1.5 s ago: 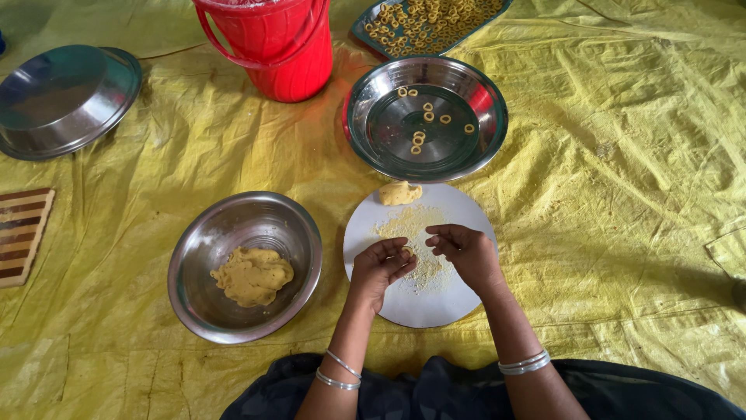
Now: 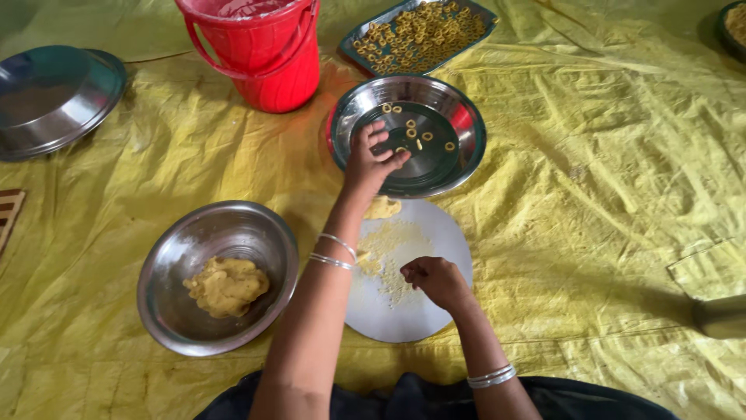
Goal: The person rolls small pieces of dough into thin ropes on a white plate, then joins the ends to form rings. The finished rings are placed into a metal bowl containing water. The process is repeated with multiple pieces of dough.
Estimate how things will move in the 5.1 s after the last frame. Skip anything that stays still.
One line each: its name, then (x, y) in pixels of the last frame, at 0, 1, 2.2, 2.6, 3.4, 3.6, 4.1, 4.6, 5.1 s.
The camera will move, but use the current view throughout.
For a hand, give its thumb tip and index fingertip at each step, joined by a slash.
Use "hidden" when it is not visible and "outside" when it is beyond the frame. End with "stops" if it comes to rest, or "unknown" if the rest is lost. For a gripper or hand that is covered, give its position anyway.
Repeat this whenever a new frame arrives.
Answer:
short thick dough stick: (362, 253) (373, 265) (358, 256) (351, 254) (341, 254) (340, 256) (337, 258) (334, 267) (334, 267)
left hand: (407, 158)/(387, 131) (366, 267)/(366, 268) (358, 263)/(363, 244) (364, 256)/(360, 241) (362, 251)/(357, 237) (368, 255)/(357, 238) (370, 257)/(357, 237) (376, 268)/(361, 241) (383, 280)/(371, 257)
right hand: (406, 273)/(406, 272) (394, 273)/(390, 257) (393, 260)/(425, 223) (384, 278)/(412, 231) (393, 324)/(412, 273) (400, 301)/(417, 252) (405, 331)/(407, 277) (412, 306)/(426, 256) (409, 308)/(425, 259)

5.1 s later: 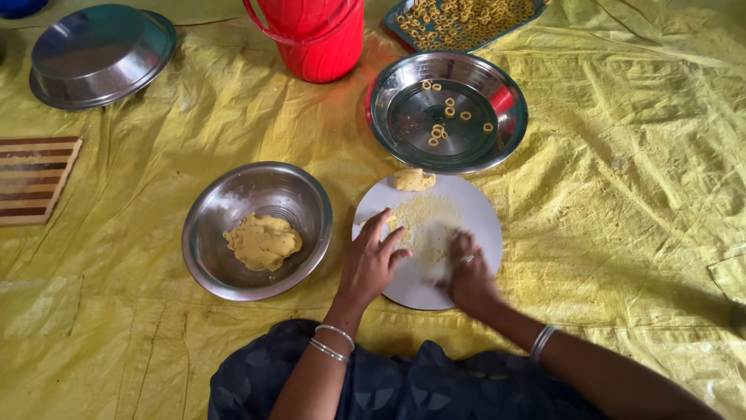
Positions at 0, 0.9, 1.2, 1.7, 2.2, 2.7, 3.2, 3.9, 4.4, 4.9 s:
small dough piece (thin rope / ring): hidden hidden (457, 224) (458, 230) (458, 229) (457, 229) (456, 228) (437, 230) (422, 238) (436, 224)
left hand: (410, 248)/(399, 226) (421, 246)/(414, 226) (422, 244)/(415, 225) (424, 245)/(415, 225) (425, 246)/(415, 224) (423, 245)/(415, 223) (424, 244)/(415, 223) (422, 240)/(415, 219) stops
right hand: (430, 281)/(450, 235) (417, 290)/(430, 240) (441, 256)/(461, 208) (454, 258)/(470, 210) (435, 275)/(442, 227) (440, 269)/(452, 219) (439, 262)/(457, 215) (434, 281)/(447, 237) (427, 281)/(430, 241) (431, 265)/(440, 224)

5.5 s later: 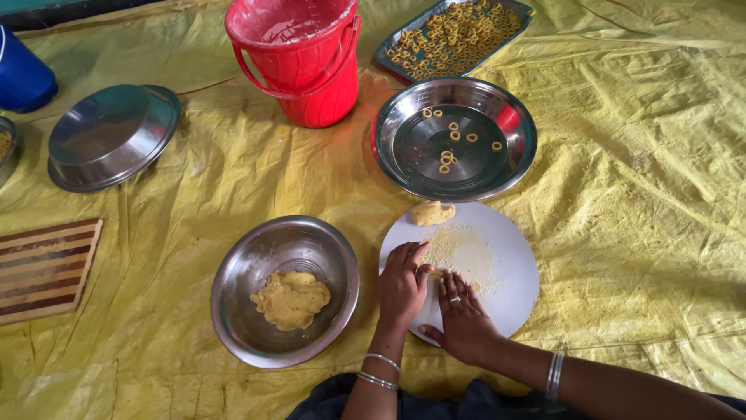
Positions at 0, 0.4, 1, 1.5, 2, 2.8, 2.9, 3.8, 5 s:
small dough piece (thin rope / ring): (439, 274) (434, 273) (434, 283) (428, 282) (442, 287) (443, 285) (436, 284) (438, 277) (450, 296)
left hand: (432, 262)/(425, 243) (430, 259)/(424, 241) (425, 260)/(422, 242) (425, 262)/(422, 276) (444, 305)/(437, 323) (447, 287)/(453, 285) (441, 281)/(446, 277) (429, 269)/(434, 266) (444, 290)/(432, 264)
right hand: (423, 320)/(444, 272) (418, 330)/(439, 281) (435, 343)/(441, 299) (440, 282)/(436, 277) (439, 282)/(439, 281) (457, 276)/(456, 272) (458, 278)/(458, 272) (446, 277)/(448, 270) (455, 283)/(444, 275)

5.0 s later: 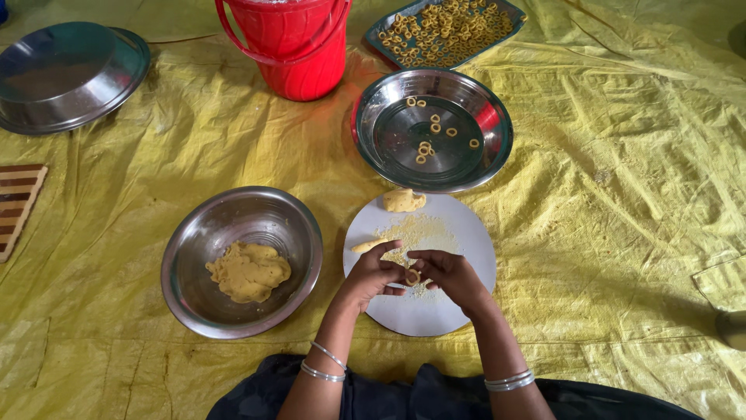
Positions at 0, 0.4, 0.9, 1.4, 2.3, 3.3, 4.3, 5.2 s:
short thick dough stick: (368, 245) (368, 245) (368, 245) (368, 245) (396, 271) (338, 243) (379, 253) (379, 253)
small dough piece (thin rope / ring): (413, 275) (411, 278) (401, 269) (443, 149) stops
left hand: (408, 270)/(400, 244) (411, 280)/(402, 247) (401, 260)/(397, 245) (419, 125)/(414, 112) (396, 274)/(394, 267) (342, 242)/(342, 238) (388, 286)/(363, 230) (386, 281)/(370, 235)
right hand: (419, 264)/(410, 255) (414, 270)/(411, 276) (435, 249)/(426, 248) (439, 246)/(431, 243) (410, 258)/(406, 256) (371, 247)/(371, 243) (437, 229)/(464, 189) (434, 231)/(460, 191)

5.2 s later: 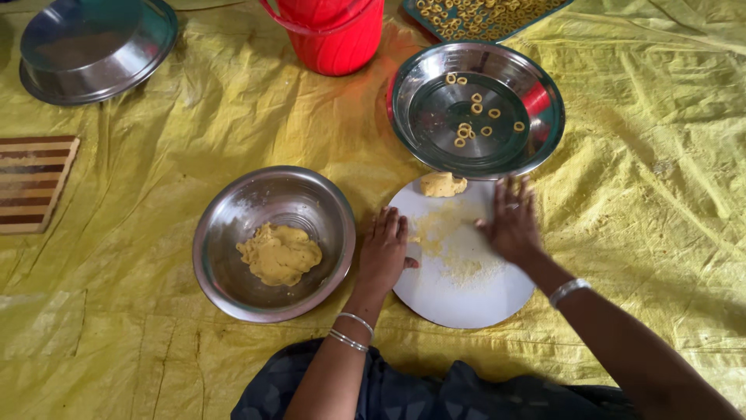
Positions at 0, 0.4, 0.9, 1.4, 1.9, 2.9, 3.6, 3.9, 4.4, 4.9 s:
small dough piece (thin rope / ring): hidden (463, 261) (468, 255) (473, 250) (478, 245) hidden hidden hidden (475, 233) hidden
left hand: (415, 269)/(400, 221) (414, 271)/(400, 222) (415, 269)/(399, 219) (417, 267)/(407, 214) (425, 251)/(419, 214) (413, 229)/(401, 203) (415, 231)/(406, 206) stops
right hand: (467, 220)/(498, 178) (466, 258)/(472, 217) (458, 297)/(469, 240) (455, 290)/(466, 235) (458, 281)/(475, 229) (455, 286)/(476, 234) (450, 281)/(470, 225) (450, 279)/(464, 228) (461, 262)/(482, 212) (450, 275)/(459, 222)

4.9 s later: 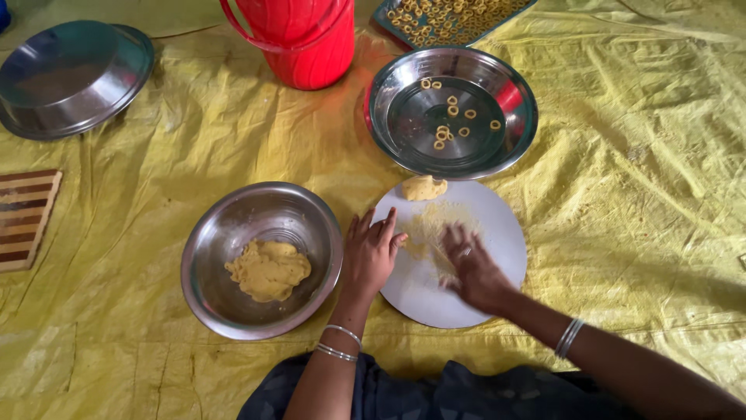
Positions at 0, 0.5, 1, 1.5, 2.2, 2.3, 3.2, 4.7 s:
small dough piece (thin rope / ring): hidden hidden hidden hidden hidden hidden (423, 233) (413, 268)
left hand: (407, 233)/(395, 207) (406, 233)/(393, 207) (405, 235)/(393, 212) (406, 234)/(394, 212) (406, 234)/(394, 212) (404, 234)/(396, 213) (408, 243)/(409, 228) (420, 251)/(411, 236)
right hand: (443, 275)/(448, 222) (446, 274)/(454, 226) (425, 230)/(458, 195) (409, 244)/(443, 207) (423, 233)/(458, 202) (447, 210)/(482, 182) (434, 239)/(441, 229) (427, 256)/(428, 251)

